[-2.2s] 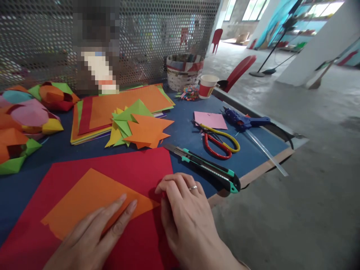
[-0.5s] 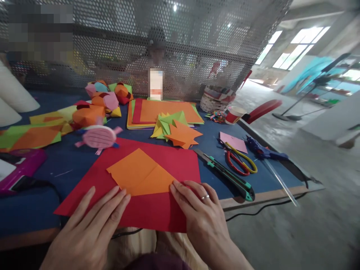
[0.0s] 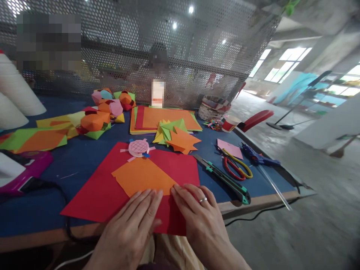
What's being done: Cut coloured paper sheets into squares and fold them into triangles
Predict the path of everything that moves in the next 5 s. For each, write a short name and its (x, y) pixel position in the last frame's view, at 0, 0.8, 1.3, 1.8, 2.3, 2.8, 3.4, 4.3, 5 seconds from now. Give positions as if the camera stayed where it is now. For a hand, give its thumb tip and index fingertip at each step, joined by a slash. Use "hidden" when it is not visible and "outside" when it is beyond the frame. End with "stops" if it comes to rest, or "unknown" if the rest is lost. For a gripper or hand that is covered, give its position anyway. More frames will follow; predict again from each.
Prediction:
folded orange paper sheet: (143, 177) (144, 178) (148, 180) (154, 183) stops
pink paper turtle: (138, 148) (138, 148) (138, 148) (138, 151) (137, 155) (134, 156) (133, 155) (134, 141) (136, 141)
left hand: (154, 217)/(162, 195) (138, 218)/(140, 201) (143, 201)/(143, 189) (127, 146)/(122, 132) (148, 153)/(137, 152) (137, 147)/(137, 147) (137, 145)/(135, 144) (131, 141)/(131, 142) (127, 140)/(127, 140)
right hand: (180, 205)/(167, 191) (195, 199)/(176, 194) (143, 154)/(147, 150) unknown

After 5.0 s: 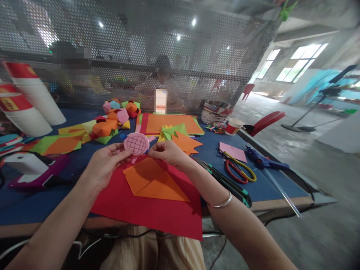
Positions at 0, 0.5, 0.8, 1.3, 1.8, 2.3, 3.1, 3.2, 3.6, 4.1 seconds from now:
pink paper turtle: (137, 144) (135, 143) (135, 144) (122, 136) (46, 141) stops
left hand: (130, 144)/(131, 144) (130, 143)/(130, 144) (131, 144)/(131, 145) (113, 133)/(115, 134) (134, 146)/(134, 150) (152, 199)/(158, 190) (144, 197)/(152, 194) (143, 200)/(152, 197) (142, 204)/(151, 204) (136, 207)/(137, 201)
right hand: (144, 154)/(152, 156) (146, 155)/(151, 157) (145, 154)/(151, 157) (147, 148)/(151, 153) (148, 146)/(149, 151) (170, 195)/(162, 191) (166, 201)/(161, 201) (166, 204)/(160, 200) (173, 205)/(159, 196) (171, 200)/(160, 198)

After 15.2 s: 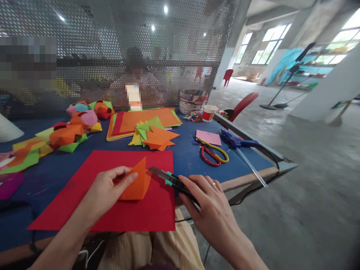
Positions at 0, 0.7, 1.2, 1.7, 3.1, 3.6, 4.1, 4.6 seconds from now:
folded orange paper sheet: (136, 182) (143, 177) (143, 179) stops
black and green utility knife: (179, 184) (183, 191) (182, 192) (181, 195) (174, 202) (169, 202) (167, 204) (163, 205)
left hand: (138, 173)/(134, 177) (144, 170)/(139, 166) (140, 177)/(152, 168) (144, 181)/(156, 171) stops
right hand: (184, 191)/(178, 178) (190, 198)/(180, 185) (191, 201)/(180, 186) (189, 205)/(176, 191) (180, 212)/(168, 196) (177, 212)/(166, 197) (173, 215)/(162, 199) (171, 216)/(160, 200)

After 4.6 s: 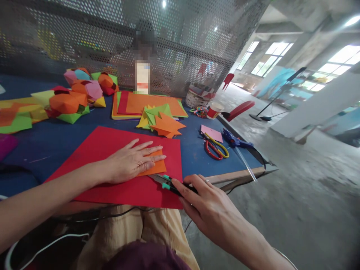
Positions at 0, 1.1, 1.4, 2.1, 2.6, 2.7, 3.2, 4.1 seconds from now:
black and green utility knife: (176, 186) (170, 186) (169, 185) (166, 184) stops
right hand: (183, 196)/(172, 182) (176, 199)/(165, 183) (175, 199)/(165, 182) (173, 199)/(162, 180) (174, 199)/(163, 182) (174, 198)/(162, 182) (173, 197)/(162, 183) (171, 196)/(160, 181)

